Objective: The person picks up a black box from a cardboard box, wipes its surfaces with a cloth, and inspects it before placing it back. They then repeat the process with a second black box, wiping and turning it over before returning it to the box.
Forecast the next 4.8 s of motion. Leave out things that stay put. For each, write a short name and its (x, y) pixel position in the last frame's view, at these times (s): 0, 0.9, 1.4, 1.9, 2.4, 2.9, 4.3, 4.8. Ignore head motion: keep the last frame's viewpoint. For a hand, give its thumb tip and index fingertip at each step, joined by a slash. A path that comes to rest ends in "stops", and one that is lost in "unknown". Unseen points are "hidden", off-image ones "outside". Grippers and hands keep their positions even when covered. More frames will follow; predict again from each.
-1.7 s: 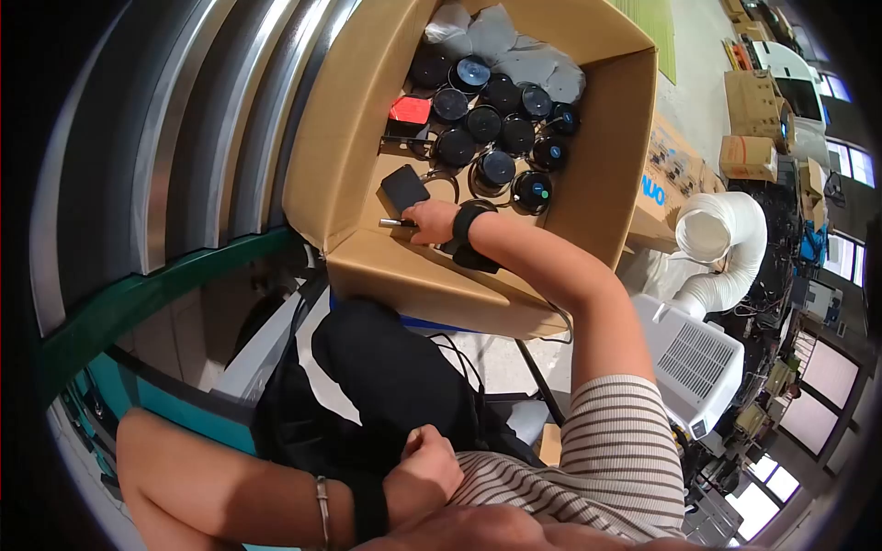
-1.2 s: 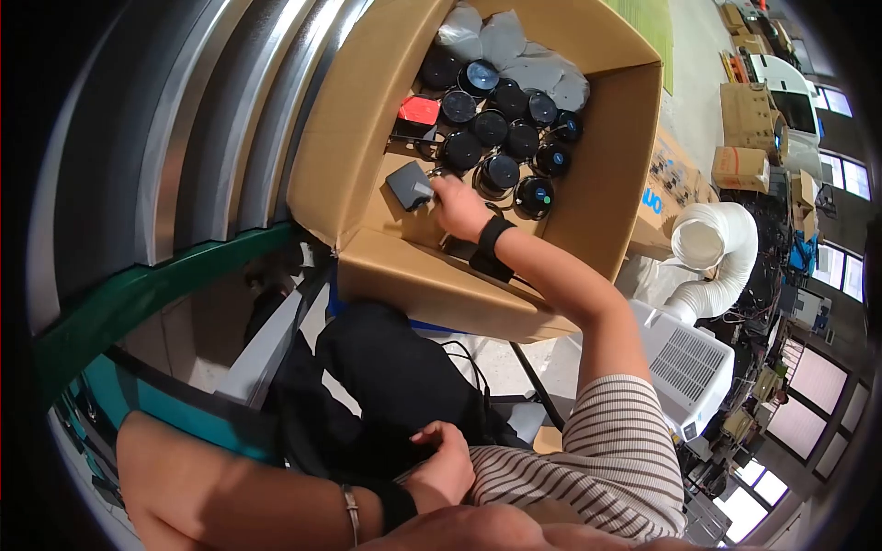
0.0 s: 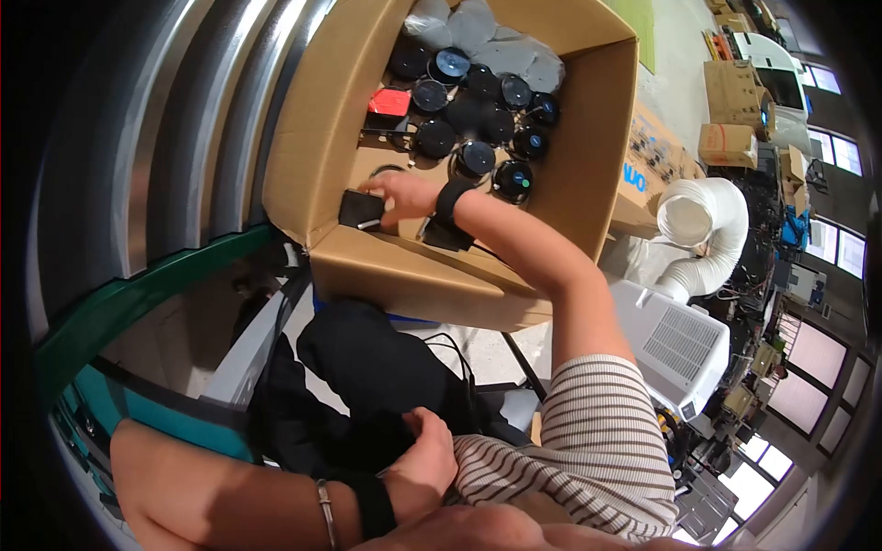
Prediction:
black box with cable: hidden (425, 207) (437, 198) (429, 201) (440, 227) (443, 228) (466, 222) (486, 197)
left hand: (425, 457)/(416, 432) (426, 458)/(417, 432) (432, 448)/(423, 423) (412, 440)/(426, 423) (407, 443)/(426, 425) (404, 437)/(421, 418) (410, 444)/(427, 424) (408, 445)/(428, 422)
right hand: (386, 221)/(366, 193) (427, 197)/(416, 188) (437, 188)/(434, 174) (434, 183)/(429, 177) (434, 220)/(421, 203) (437, 223)/(416, 219) (414, 159)/(416, 157) (478, 184)/(487, 160)

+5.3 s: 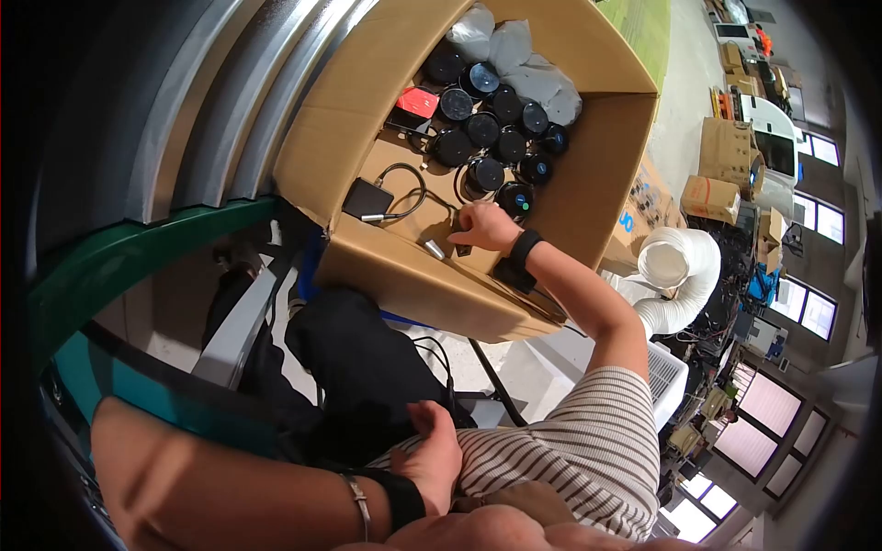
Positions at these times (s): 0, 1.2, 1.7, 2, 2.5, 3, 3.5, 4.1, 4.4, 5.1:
black box with cable: (464, 237) (431, 239) (436, 228) (431, 223) (424, 231) (419, 229) (414, 225) (406, 220) stops
right hand: (453, 241)/(468, 229) (402, 230)/(410, 224) (398, 189)/(399, 198) (407, 190)/(405, 179) (420, 227)/(432, 207) (417, 224)/(428, 204) (418, 219)/(420, 201) (408, 218)/(410, 177) (397, 230)/(398, 188) (397, 229)/(387, 180)

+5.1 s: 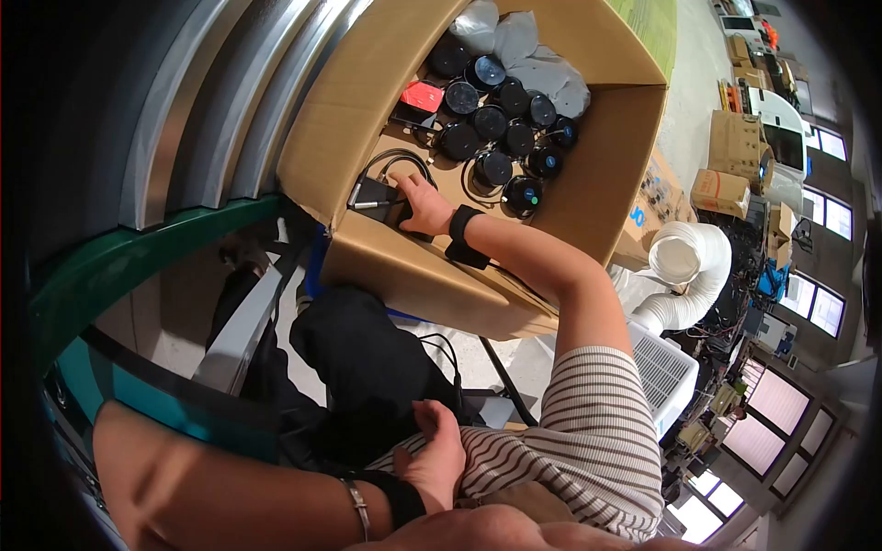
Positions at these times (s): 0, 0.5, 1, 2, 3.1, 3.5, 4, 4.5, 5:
black box with cable and green sticker: hidden hidden hidden hidden outside outside outside (172, 534) hidden
left hand: (394, 430)/(417, 409) (395, 433)/(417, 410) (393, 439)/(414, 416) (392, 440)/(414, 415) (481, 350)/(480, 335) outside outside (195, 543)/(164, 533) unknown
right hand: (404, 225)/(393, 176) (426, 210)/(422, 188) (419, 215)/(419, 194) (434, 206)/(435, 189) (512, 347)/(504, 324) (445, 513)/(416, 523) outside outside outside

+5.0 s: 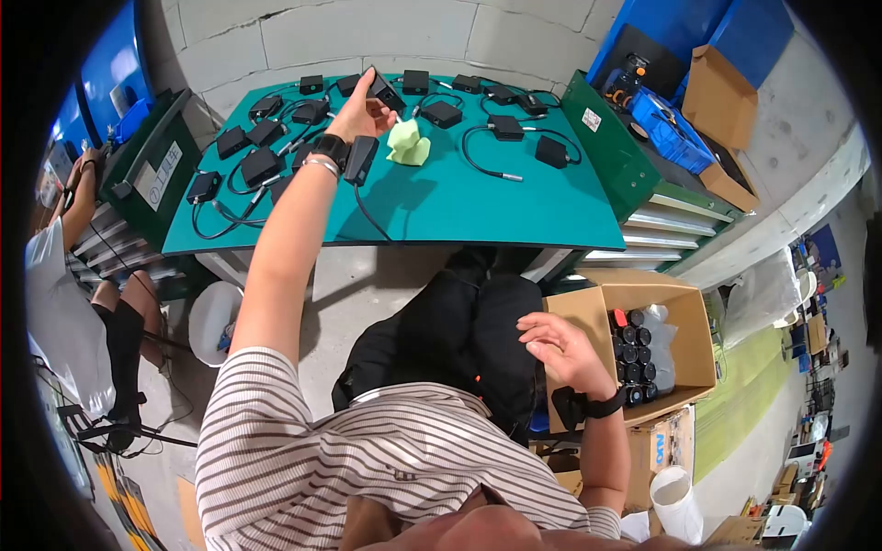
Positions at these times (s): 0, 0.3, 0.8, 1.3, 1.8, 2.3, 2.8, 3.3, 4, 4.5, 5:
black box with cable and green sticker: (384, 92) (499, 151) (606, 294) (602, 367) (615, 380) (607, 386) (603, 387) (614, 394) (625, 385) stops
left hand: (374, 70)/(380, 106) (494, 137)/(506, 151) (594, 323)/(611, 261) (619, 339)/(621, 342) (626, 377)/(632, 369) (640, 345)/(636, 369) (616, 329)/(628, 313) (607, 337)/(608, 332) (613, 375)/(635, 354) (614, 386)/(637, 365) (612, 381)/(639, 365)
right hand: (531, 350)/(524, 324) (588, 303)/(578, 275) (642, 290)/(616, 260) (634, 351)/(602, 343) (647, 374)/(616, 363) (636, 372)/(606, 369) (631, 375)/(599, 376) (639, 380)/(608, 379) (646, 384)/(604, 381) (634, 384)/(598, 383) (630, 381)/(595, 378)

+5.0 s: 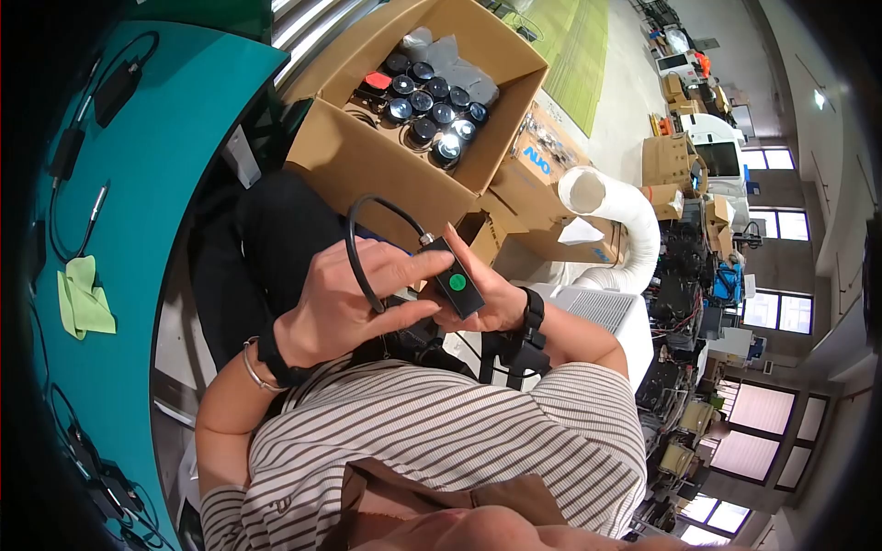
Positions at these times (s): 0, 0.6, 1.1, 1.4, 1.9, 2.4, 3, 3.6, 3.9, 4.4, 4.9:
black box with cable and green sticker: (452, 278) (437, 272) (432, 268) (425, 272) (428, 260) (435, 252) (438, 243) (434, 260) (442, 259) (438, 260) (438, 293)
light green cloth: (83, 299) (83, 299) (83, 299) (83, 299) (83, 299) (79, 288) (180, 222) (375, 219) (391, 228) (411, 241) (423, 273)
left hand: (429, 312)/(446, 260) (413, 261)/(406, 279) (382, 232)/(399, 238) (392, 250)/(412, 217) (300, 326)/(287, 259) (97, 297)/(84, 274) (172, 254)/(179, 210) (385, 251)/(385, 230) (408, 272)/(406, 250) (421, 298)/(446, 225) (424, 316)/(437, 254)
right hand: (451, 226)/(405, 274) (461, 220)/(413, 267) (460, 230)/(411, 258) (440, 254)/(408, 252) (448, 241)/(411, 252) (455, 232)/(418, 243) (465, 225)/(426, 233) (452, 244)/(416, 247) (447, 248)/(412, 247) (457, 237)/(409, 235) (454, 225)/(400, 267)

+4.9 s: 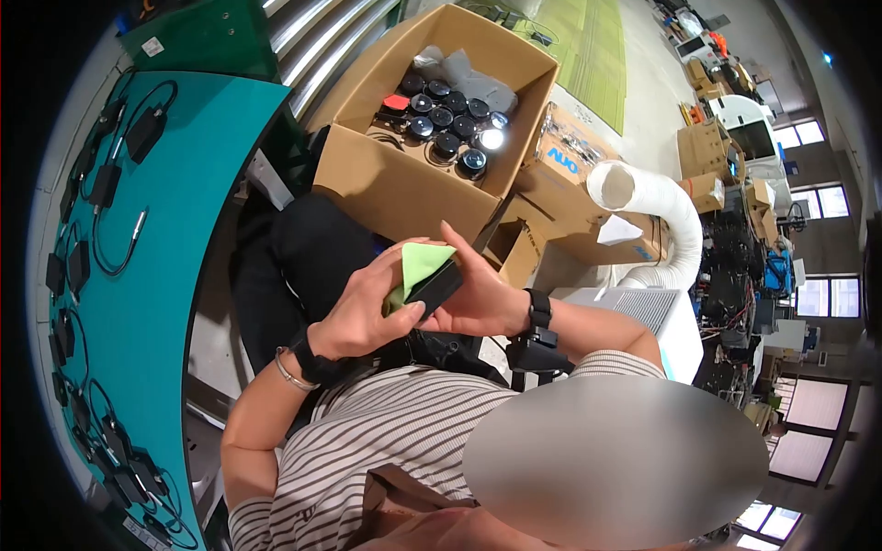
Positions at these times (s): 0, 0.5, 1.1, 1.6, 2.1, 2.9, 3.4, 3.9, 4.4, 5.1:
black box with cable and green sticker: (437, 287) (447, 295) (456, 331) (455, 373) (442, 307) (465, 307) (442, 301) (424, 281) (419, 315) (430, 336)
light green cloth: (420, 267) (430, 279) (459, 340) (403, 369) (450, 371) (348, 340) (449, 436) (379, 361) (378, 384) (274, 351)
left hand: (420, 307)/(431, 248) (429, 317)/(446, 260) (435, 352)/(443, 310) (336, 375)/(359, 302) (470, 378)/(491, 374) (360, 346)/(359, 334) (468, 365)/(515, 351) (369, 346)/(364, 330) (387, 379)/(386, 381) (248, 310)/(244, 301)
right hand: (452, 221)/(402, 265) (463, 217)/(404, 258) (516, 246)/(413, 272) (516, 331)/(434, 302) (495, 257)/(448, 294) (542, 264)/(461, 262) (508, 258)/(460, 298) (486, 233)/(428, 243) (466, 268)/(410, 265) (466, 284)/(405, 289)

